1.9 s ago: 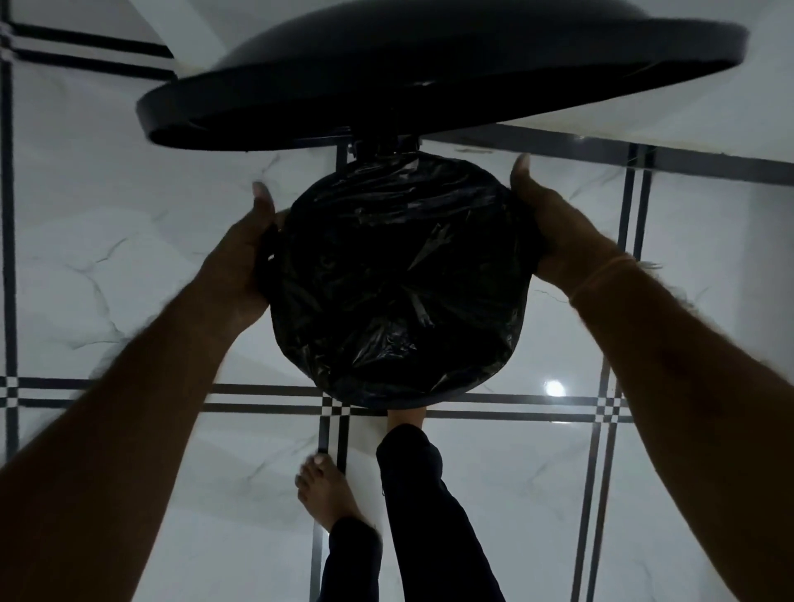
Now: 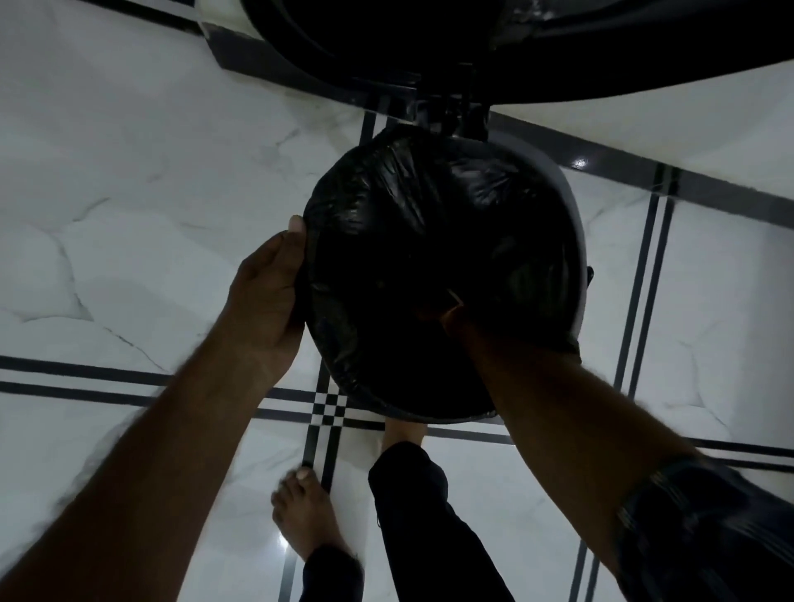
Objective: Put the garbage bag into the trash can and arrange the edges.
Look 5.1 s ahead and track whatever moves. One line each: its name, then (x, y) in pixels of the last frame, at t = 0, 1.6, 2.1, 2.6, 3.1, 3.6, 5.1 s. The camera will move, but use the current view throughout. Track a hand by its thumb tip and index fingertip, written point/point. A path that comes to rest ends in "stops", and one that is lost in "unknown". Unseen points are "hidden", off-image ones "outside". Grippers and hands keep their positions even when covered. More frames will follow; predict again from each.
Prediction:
left hand: (302, 225)/(337, 231) (355, 129)/(360, 153) unknown
right hand: (314, 441)/(323, 441) (573, 136)/(564, 166) (554, 193)/(523, 230) (560, 277)/(557, 267) (584, 315)/(554, 324) (567, 345)/(547, 338) (564, 362)/(530, 350)

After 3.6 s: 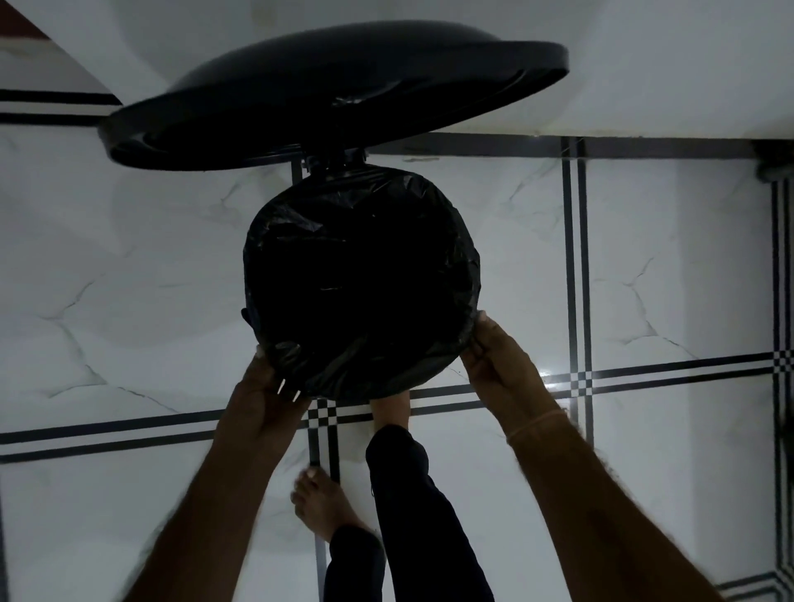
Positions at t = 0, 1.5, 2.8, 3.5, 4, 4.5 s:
left hand: (286, 352)/(299, 340) (315, 374)/(323, 364) (234, 233)/(264, 259) (281, 189)/(285, 204) (260, 195)/(280, 215) (241, 289)/(254, 302)
right hand: (477, 314)/(460, 313) (473, 329)/(450, 325) (477, 191)/(459, 230) (394, 150)/(406, 185) (422, 159)/(425, 200) (480, 236)/(488, 255)

